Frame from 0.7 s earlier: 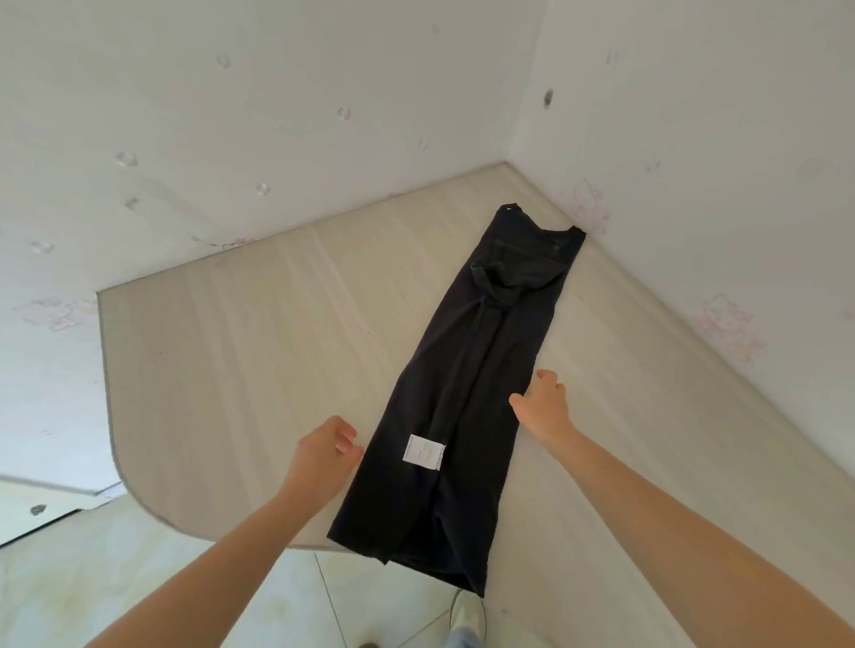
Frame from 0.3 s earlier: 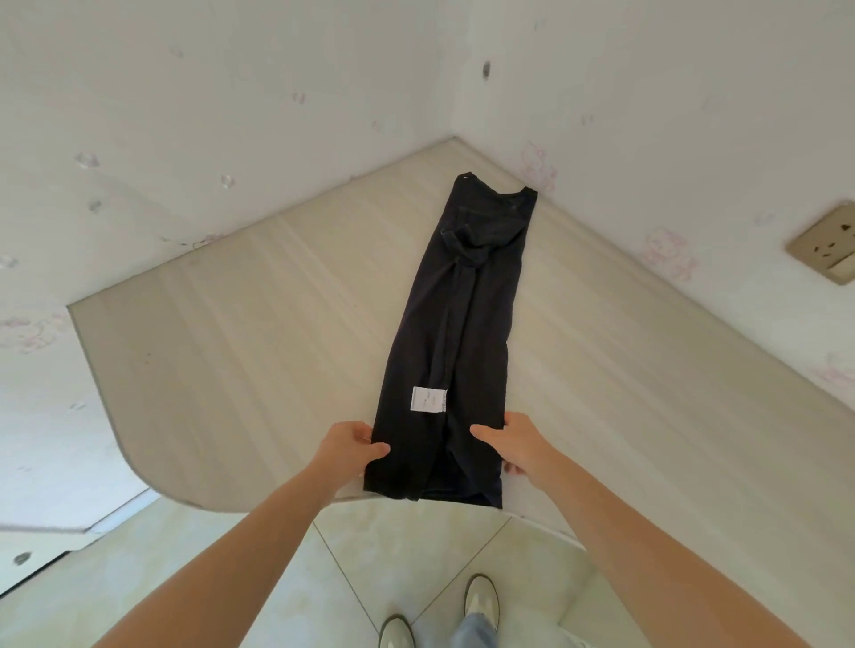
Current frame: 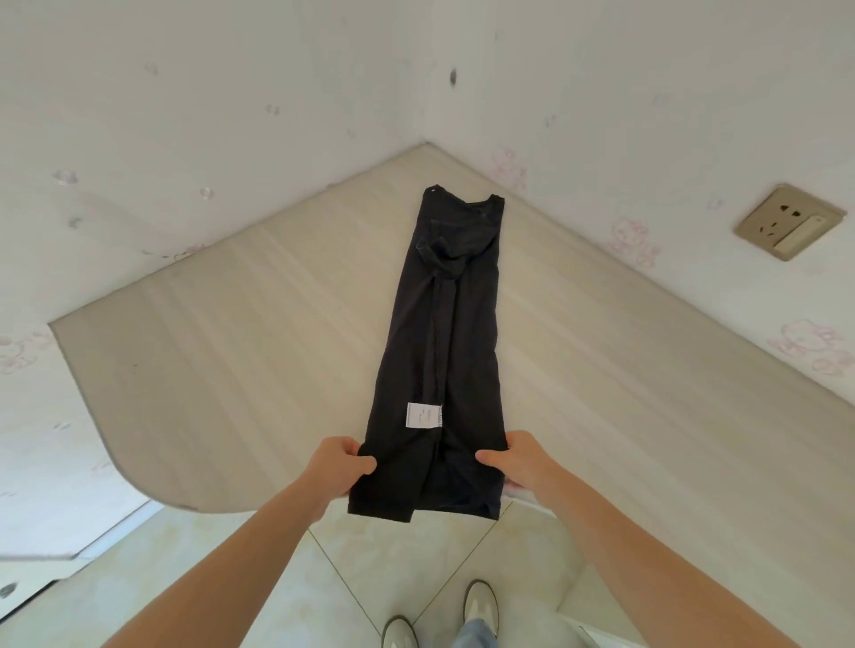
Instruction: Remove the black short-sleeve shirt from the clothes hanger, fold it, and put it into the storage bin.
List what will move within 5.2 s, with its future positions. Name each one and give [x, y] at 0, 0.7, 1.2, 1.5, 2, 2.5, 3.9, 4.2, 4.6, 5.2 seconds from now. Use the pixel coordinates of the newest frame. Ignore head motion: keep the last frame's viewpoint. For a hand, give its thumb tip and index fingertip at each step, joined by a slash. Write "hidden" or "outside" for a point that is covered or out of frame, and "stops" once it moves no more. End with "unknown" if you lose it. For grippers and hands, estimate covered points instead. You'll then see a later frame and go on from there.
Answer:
black short-sleeve shirt: [445, 350] [452, 381] [457, 327] [458, 324] [455, 327] [453, 342] [459, 350] [458, 365] [454, 378] [462, 434]
left hand: [367, 466]/[362, 466] [394, 500]/[395, 505] [402, 381]/[392, 382] [400, 386]/[392, 393] [387, 423]/[404, 387] [386, 412]/[395, 405] [437, 317]/[407, 295] [442, 359]/[409, 346] [427, 390]/[399, 356] [432, 419]/[419, 404]
right hand: [482, 457]/[483, 453] [515, 494]/[504, 495] [530, 371]/[530, 378] [506, 395]/[510, 401] [492, 417]/[511, 401] [511, 437]/[501, 422] [504, 320]/[514, 323] [504, 358]/[513, 357] [504, 367]/[517, 370] [520, 418]/[519, 425]

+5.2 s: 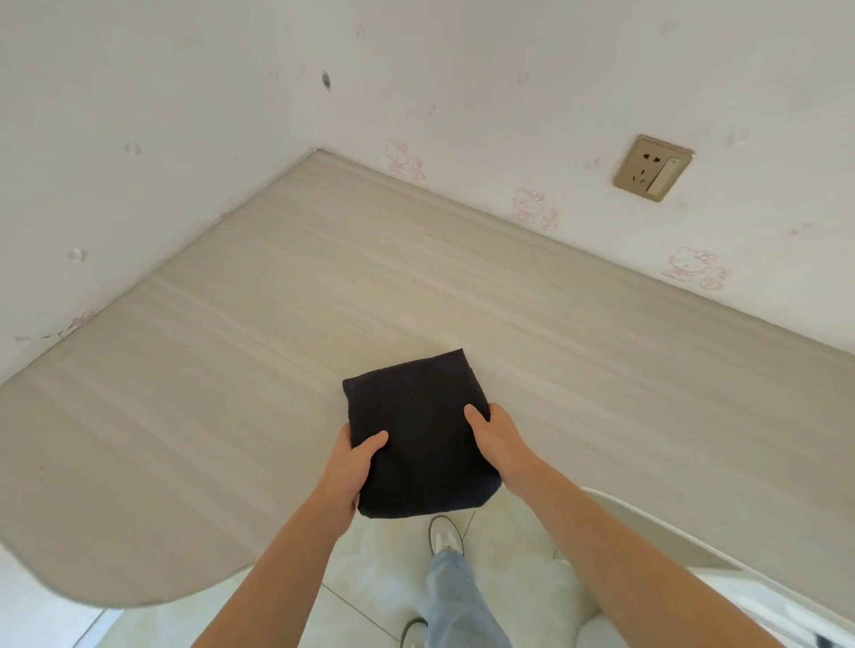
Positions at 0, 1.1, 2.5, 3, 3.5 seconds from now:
black short-sleeve shirt: [421, 436] outside outside outside outside
left hand: [387, 431]/[372, 419] outside outside outside outside
right hand: [471, 404]/[472, 411] outside outside outside outside

